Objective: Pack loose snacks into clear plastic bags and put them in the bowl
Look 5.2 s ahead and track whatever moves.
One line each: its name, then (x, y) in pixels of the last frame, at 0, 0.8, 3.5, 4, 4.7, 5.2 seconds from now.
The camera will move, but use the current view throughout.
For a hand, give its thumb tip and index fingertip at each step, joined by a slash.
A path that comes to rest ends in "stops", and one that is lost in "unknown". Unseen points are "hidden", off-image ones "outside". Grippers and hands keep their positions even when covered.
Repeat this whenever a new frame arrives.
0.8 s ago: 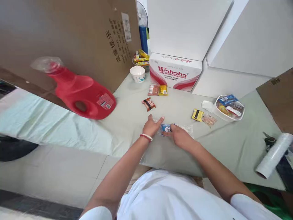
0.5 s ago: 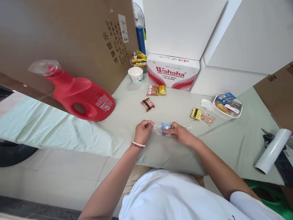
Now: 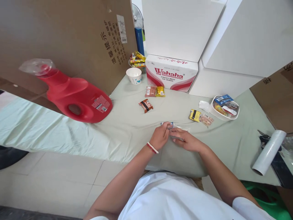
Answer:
blue snack packet wrapped in clear plastic: (169, 126) (169, 129) (227, 105) stops
clear plastic bag: (205, 106) (205, 106) (202, 104) (204, 105) (175, 132) (172, 136)
left hand: (167, 130)/(172, 124) (166, 126)/(167, 118) (151, 163)/(160, 160) unknown
right hand: (174, 140)/(167, 137) (173, 124)/(167, 123) (205, 106)/(204, 107) (209, 110)/(211, 111) (182, 133)/(183, 136) (185, 132)/(179, 132)

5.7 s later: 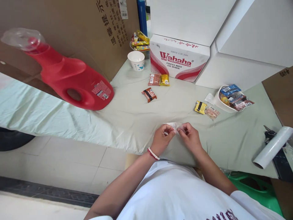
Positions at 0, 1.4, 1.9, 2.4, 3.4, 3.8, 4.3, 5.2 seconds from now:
clear plastic bag: (174, 127) (174, 126) (173, 126) (175, 122) (167, 127) (165, 129) (164, 130) (163, 112)
left hand: (175, 131)/(173, 132) (151, 118)/(149, 123) (158, 122)/(155, 126) (171, 128)/(162, 125) (159, 118)/(160, 125) (150, 117)/(152, 123) (156, 122)/(159, 128) (141, 103)/(137, 106)
right hand: (178, 129)/(181, 131) (204, 122)/(205, 124) (166, 126)/(167, 127) (173, 119)/(176, 122) (169, 129)/(170, 127) (174, 120)/(175, 122) (161, 121)/(164, 123) (187, 106)/(185, 108)

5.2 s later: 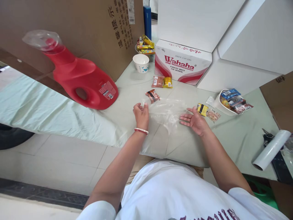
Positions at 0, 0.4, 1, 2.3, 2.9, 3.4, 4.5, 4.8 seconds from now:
clear plastic bag: (167, 113) (168, 112) (169, 112) (177, 124) (174, 119) (176, 123) stops
red snack packet with black band: (152, 96) (152, 96) (152, 96) (152, 96) (152, 96) (167, 93) (212, 92) (171, 109)
yellow snack packet with black band: (202, 109) (202, 109) (202, 109) (202, 109) (202, 109) (202, 109) (208, 94) (170, 114)
left hand: (146, 104)/(142, 106) (164, 113)/(161, 123) (165, 117)/(167, 117) (162, 130)/(163, 127) (163, 124)/(161, 113) (162, 125)/(162, 114) (167, 133)/(162, 118) (167, 134)/(160, 118)
right hand: (190, 107)/(188, 110) (172, 107)/(174, 112) (172, 112)/(173, 116) (204, 128)/(200, 124) (181, 103)/(181, 100) (167, 97)/(168, 91) (202, 99)/(202, 95) (169, 116)/(168, 111)

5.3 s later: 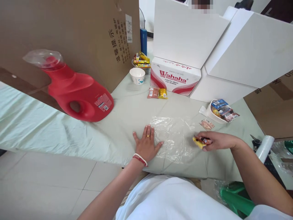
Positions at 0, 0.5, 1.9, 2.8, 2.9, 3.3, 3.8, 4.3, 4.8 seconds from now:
clear plastic bag: (173, 138) (173, 138) (178, 132) (179, 130) (179, 129) (178, 127) (178, 129) (176, 129) (162, 122)
red snack packet with black band: (202, 140) (167, 132) (171, 134) (171, 134) (171, 134) (171, 134) (171, 134) (171, 133) (164, 128)
yellow snack packet with black band: (198, 143) (164, 133) (172, 134) (172, 134) (172, 134) (172, 134) (172, 134) (170, 133) hidden
left hand: (161, 141)/(154, 128) (156, 141)/(151, 128) (149, 154)/(156, 142) (156, 125)/(154, 126) (157, 125)/(154, 121) (158, 124)/(156, 122) (161, 120)/(155, 116) (160, 118)/(159, 122) (157, 114)/(156, 120)
right hand: (202, 150)/(195, 142) (166, 139)/(166, 126) (188, 152)/(185, 154) (186, 126)/(183, 124) (182, 126)/(176, 118) (169, 117)/(168, 118) (169, 119)/(168, 118) (167, 114)/(170, 117) (161, 134)/(160, 131)

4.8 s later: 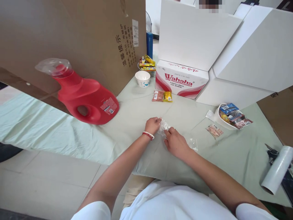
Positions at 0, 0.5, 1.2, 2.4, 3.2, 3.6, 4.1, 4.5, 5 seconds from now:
clear plastic bag: (167, 129) (180, 138) (184, 146) (180, 143) (194, 140) (234, 121) (226, 111) (231, 112) (231, 112)
red snack packet with black band: (168, 133) (176, 135) (180, 144) (179, 143) hidden hidden hidden hidden hidden
yellow snack packet with black band: hidden hidden hidden (179, 136) (197, 140) (236, 121) (227, 111) (231, 112) (231, 112)
left hand: (162, 118)/(160, 125) (178, 126)/(175, 131) (179, 139)/(183, 136) (178, 136)/(175, 129) (191, 160)/(195, 139) (163, 153)/(165, 143) (146, 161)/(151, 154) (145, 145)/(148, 144) (143, 86)/(142, 80)
right hand: (166, 139)/(164, 136) (172, 146)/(167, 139) (191, 142)/(189, 131) (187, 147)/(181, 144) (192, 141)/(192, 138) (238, 124)/(236, 119) (233, 110)/(230, 110) (237, 117)/(235, 109) unknown

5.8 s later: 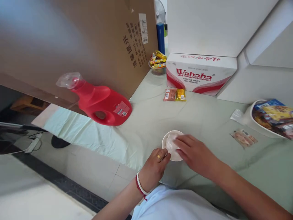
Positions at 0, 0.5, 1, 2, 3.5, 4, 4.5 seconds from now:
white paper cup with blue print: (174, 145) (175, 145) (185, 144) (195, 146) hidden hidden hidden
crumpled white plastic wad: (171, 143) (169, 146) (207, 98) stops
clear bowl of yellow snack sticks: (158, 62) (158, 62) (158, 62) (158, 62) (157, 61) (154, 77) (188, 105)
left hand: (163, 159)/(172, 156) (164, 157)/(168, 148) (165, 152)/(168, 145) (160, 158)/(161, 153) (154, 74)/(153, 65) (154, 90)/(154, 89) (174, 118)/(171, 119)
right hand: (180, 151)/(172, 146) (174, 150)/(170, 145) (224, 104)/(237, 95) (205, 165)/(199, 158) unknown

